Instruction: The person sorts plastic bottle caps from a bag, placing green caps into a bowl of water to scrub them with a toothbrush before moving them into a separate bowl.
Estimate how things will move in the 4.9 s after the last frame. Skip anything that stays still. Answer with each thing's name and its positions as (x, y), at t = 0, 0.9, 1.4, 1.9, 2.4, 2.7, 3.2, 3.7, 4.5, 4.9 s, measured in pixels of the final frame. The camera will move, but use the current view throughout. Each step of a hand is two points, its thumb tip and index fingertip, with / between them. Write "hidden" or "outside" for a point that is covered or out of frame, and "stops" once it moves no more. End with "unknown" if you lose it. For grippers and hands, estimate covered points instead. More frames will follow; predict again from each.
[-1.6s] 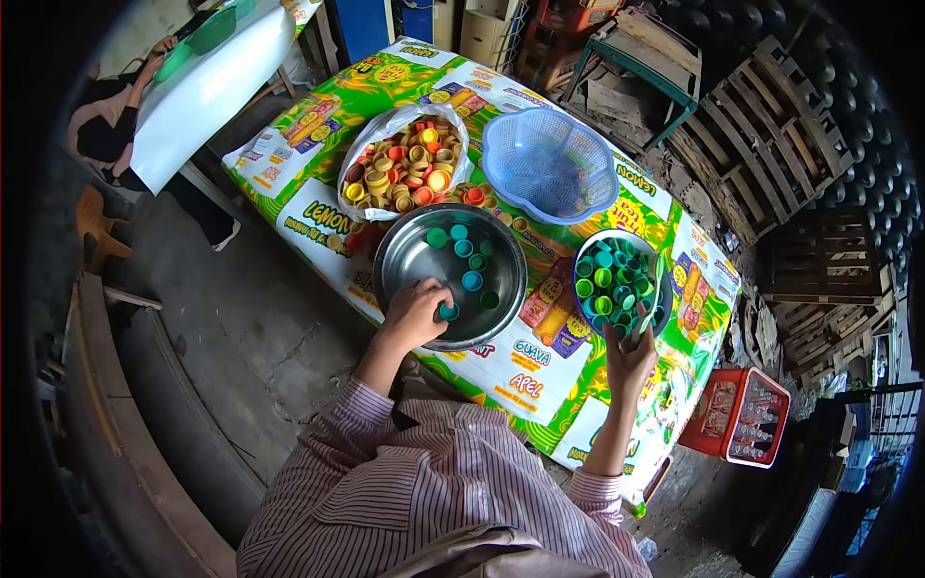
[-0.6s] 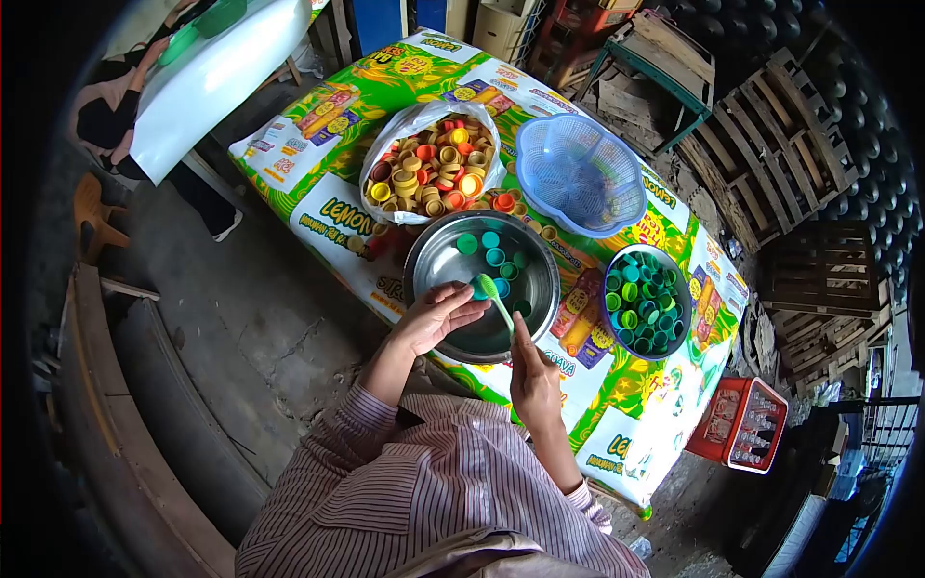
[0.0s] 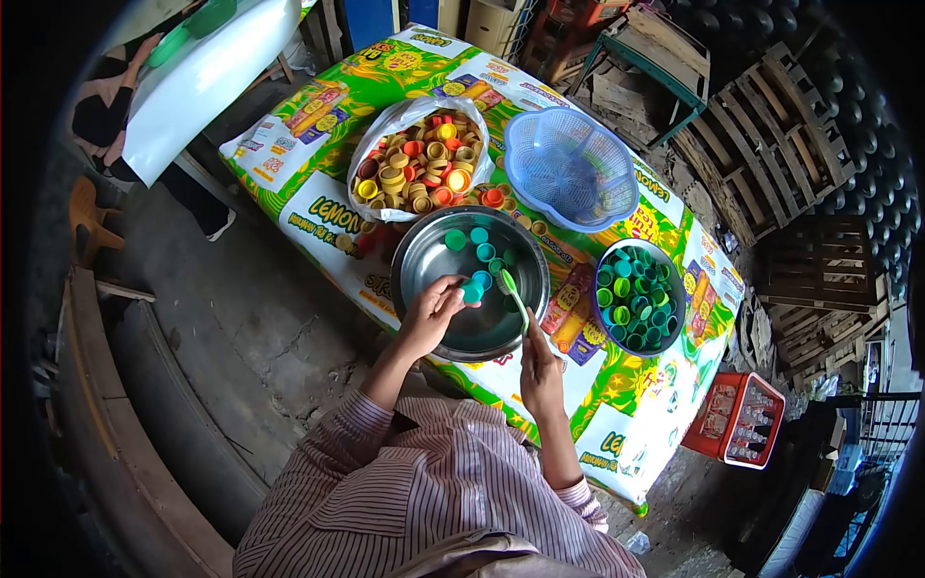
green and white toothbrush: (516, 299) (501, 306) (502, 302) (502, 312) (488, 318) (485, 322) (486, 321) (512, 297) (690, 275) (585, 318)
teal bottle cap: (473, 292) (467, 294) (469, 299) (473, 297) (463, 303) (469, 300) (470, 302) (473, 301) (666, 299) hidden
left hand: (462, 292)/(470, 287) (468, 307)/(466, 289) (474, 310)/(468, 300) (476, 312)/(473, 297) (468, 311)/(458, 299) (468, 317)/(464, 298) (472, 315)/(447, 253) (468, 313)/(425, 247) (483, 302)/(484, 260) (489, 295)/(497, 283)
right hand: (519, 345)/(524, 313) (509, 350)/(513, 318) (510, 347)/(515, 313) (512, 354)/(512, 322) (507, 356)/(509, 323) (498, 363)/(497, 333) (504, 360)/(504, 327) (516, 341)/(520, 315) (652, 295)/(669, 289) (563, 352)/(587, 328)

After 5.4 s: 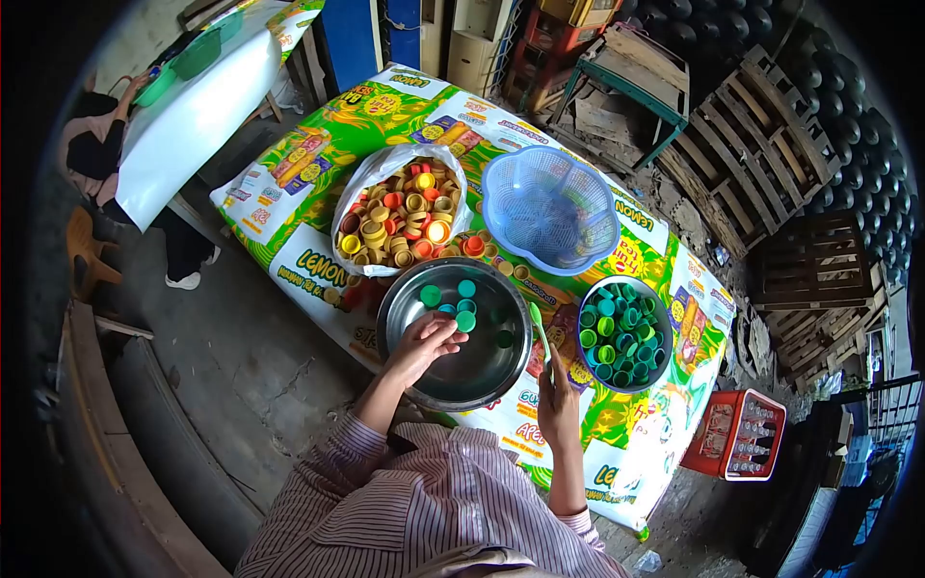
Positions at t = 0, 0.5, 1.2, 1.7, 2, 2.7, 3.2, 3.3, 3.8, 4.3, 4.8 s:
green and white toothbrush: (542, 335) (471, 341) (476, 340) (484, 334) (484, 337) (483, 339) (487, 340) (485, 343) (476, 363) (479, 363) (476, 372)
green bottle cap: (465, 321) (451, 325) (457, 327) (460, 323) (463, 326) (458, 324) (458, 331) (458, 335) (449, 349) (439, 345) (459, 354)
left hand: (450, 324)/(455, 320) (434, 324)/(447, 329) (451, 334)/(456, 329) (454, 335)/(452, 330) (456, 337)/(455, 332) (444, 328)/(454, 313) (447, 335)/(452, 315) (447, 338)/(454, 318) (449, 355)/(448, 336) (433, 347)/(438, 331) (446, 350)/(465, 336)
right hand: (542, 377)/(557, 346) (489, 388)/(491, 352) (487, 394)/(494, 352) (496, 385)/(500, 345) (497, 386)/(502, 347) (491, 392)/(500, 350) (491, 391)/(502, 350) (489, 394)/(502, 353) (488, 407)/(496, 367) (490, 411)/(495, 372) (488, 419)/(492, 380)

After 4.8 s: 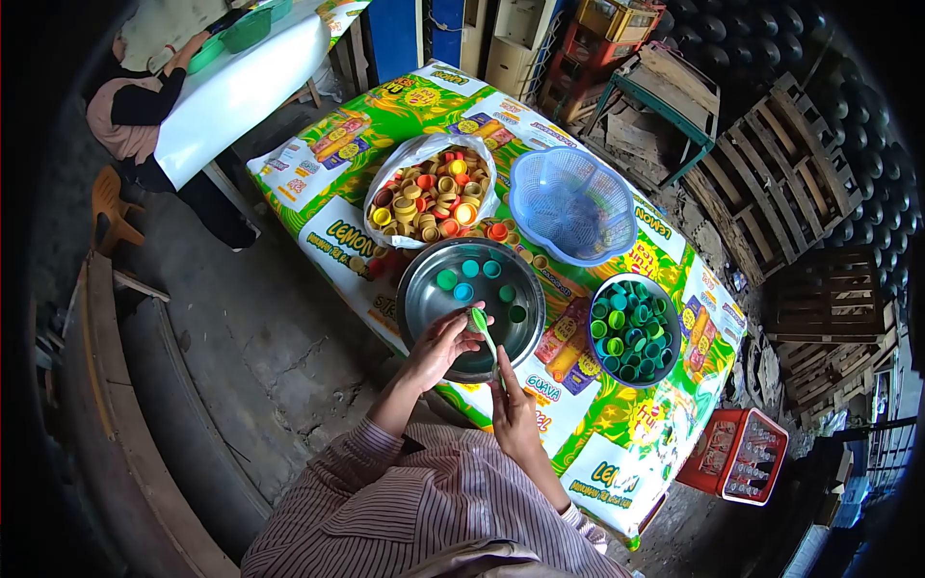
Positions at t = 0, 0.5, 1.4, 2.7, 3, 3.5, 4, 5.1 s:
green and white toothbrush: (488, 340) (486, 341) (534, 327) (588, 335) (518, 319) (497, 319) (500, 312) (494, 328)
green bottle cap: (474, 321) (471, 324) (480, 344) hidden hidden hidden hidden hidden
green bottle cap: (517, 314) (517, 314) (517, 314) (503, 312) (491, 304) (465, 307) (467, 310) (469, 322)
left hand: (462, 315)/(481, 305) (459, 321)/(473, 309) (480, 358)/(479, 291) (501, 312)/(495, 311) (479, 302)/(486, 303) (454, 309)/(460, 309) (456, 308)/(465, 303) (464, 321)/(470, 308)
right hand: (495, 388)/(503, 349) (501, 389)/(510, 353) (504, 354)/(498, 353) (569, 373)/(592, 350) (521, 369)/(534, 333) (502, 368)/(513, 331) (504, 359)/(516, 324) (499, 373)/(508, 339)

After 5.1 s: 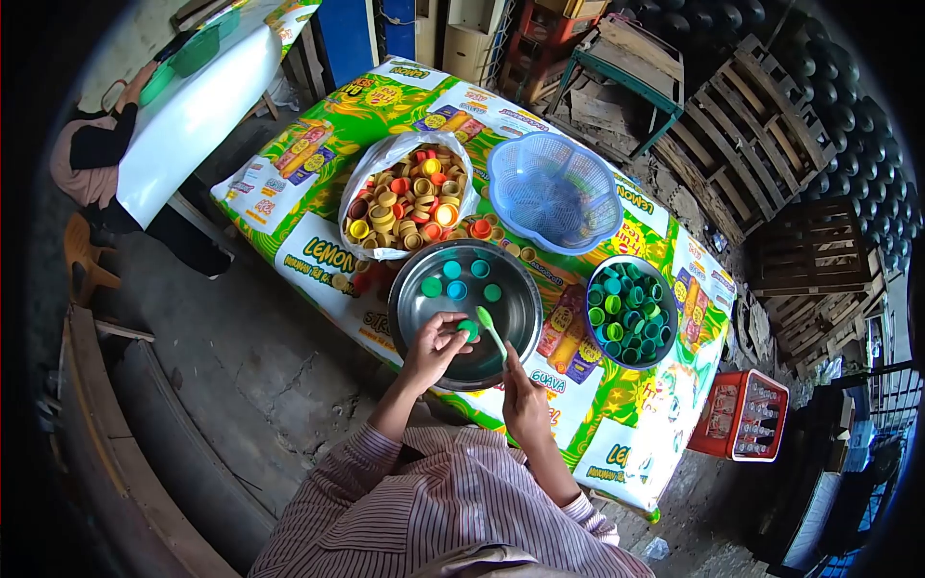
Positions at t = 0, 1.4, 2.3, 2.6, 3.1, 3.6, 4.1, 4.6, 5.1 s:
green and white toothbrush: (494, 334) (496, 321) (479, 345) (490, 342) (490, 339) (530, 324) (610, 293) (595, 328) (576, 355)
green bottle cap: (468, 331) (471, 298) (463, 322) (472, 323) (464, 321) (472, 331) hidden hidden hidden
dark green bottle cap: (491, 292) (491, 292) (491, 292) (491, 292) (491, 292) (491, 292) (491, 292) (491, 292) (496, 315)
left hand: (463, 330)/(466, 315) (465, 299)/(479, 287) (452, 303)/(464, 322) (461, 312)/(478, 316) (465, 340)/(458, 311) (473, 350)/(460, 303) (472, 366)/(476, 334) (479, 304)/(483, 287) (494, 321)/(498, 313)
right hand: (505, 378)/(511, 343) (492, 367)/(502, 336) (500, 391)/(504, 356) (499, 389)/(508, 351) (501, 386)/(508, 351) (504, 366)/(507, 345) (590, 326)/(597, 338) (580, 365)/(596, 347) (563, 388)/(575, 384)

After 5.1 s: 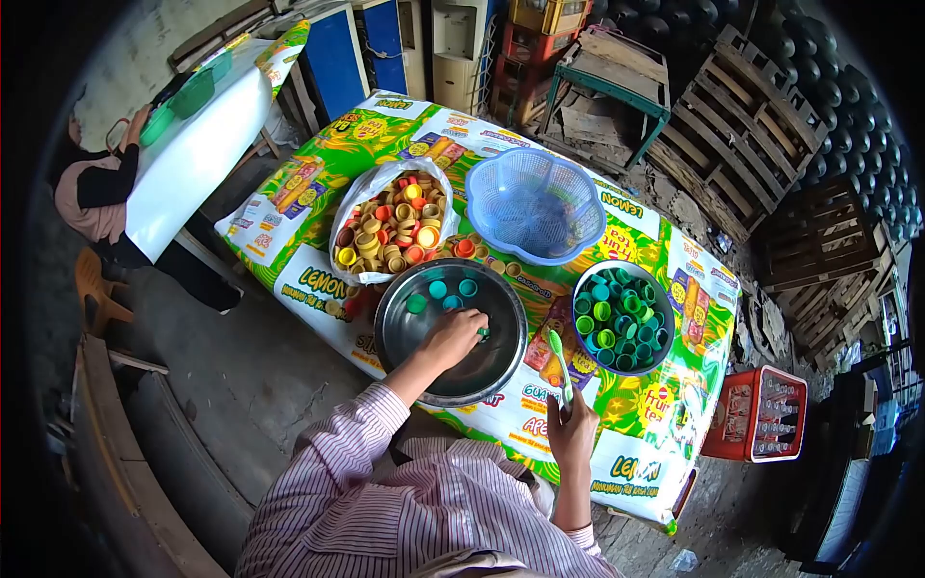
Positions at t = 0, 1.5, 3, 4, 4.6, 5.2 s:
green and white toothbrush: (562, 364) (500, 339) (479, 356) (480, 361) (508, 358) (456, 358)
dark green bottle cap: (481, 331) (452, 316) (461, 326) (441, 350) (436, 337) (439, 336)
left hand: (479, 336)/(482, 328) (435, 316)/(453, 301) (454, 340)/(462, 314) (441, 326)/(437, 364) (416, 313)/(449, 334) (424, 329)/(439, 327)
right hand: (551, 399)/(564, 394) (511, 390)/(517, 352) (491, 396)/(483, 368) (525, 382)/(520, 361) (511, 402)/(516, 372) (470, 401)/(473, 367)

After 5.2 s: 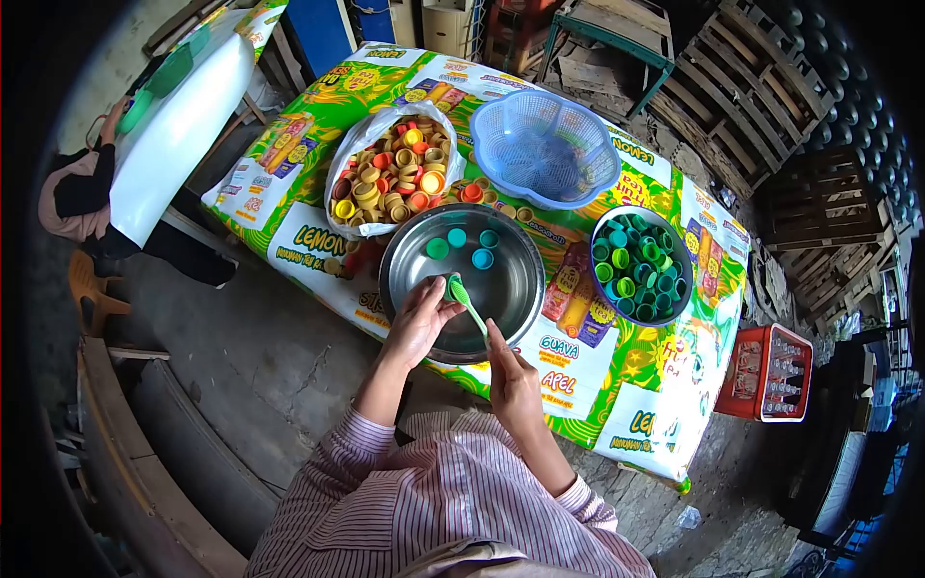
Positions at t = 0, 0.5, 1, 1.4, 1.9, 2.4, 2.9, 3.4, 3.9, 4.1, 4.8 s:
green and white toothbrush: (473, 311) (478, 306) (490, 297) (541, 289) (545, 279) (705, 239) (605, 299) (539, 282) (500, 289) (487, 296) (496, 289)
dark green bottle cap: (452, 288) (456, 291) (455, 285) (477, 284) (507, 314) hidden hidden hidden hidden hidden hidden
light blue bottle cap: (483, 259) (483, 259) (483, 259) (483, 259) (483, 259) (483, 259) (489, 267) (482, 267) (462, 275) (462, 274) (468, 285)
left hand: (435, 280)/(452, 278) (437, 291)/(451, 283) (453, 298)/(450, 272) (471, 298)/(450, 241) (507, 334)/(503, 272) (453, 282)/(449, 250) (490, 275)/(491, 260) (464, 262)/(477, 265) (442, 274)/(460, 275) (442, 275)/(460, 276) (448, 283)/(456, 277)
right hand: (489, 357)/(493, 320) (494, 353)/(497, 316) (501, 348)/(507, 311) (530, 332)/(538, 309) (516, 321)/(514, 319) (692, 264)/(701, 262) (584, 331)/(592, 316) (541, 331)/(546, 308) (513, 345)/(515, 304) (502, 352)/(500, 312) (517, 344)/(516, 299)

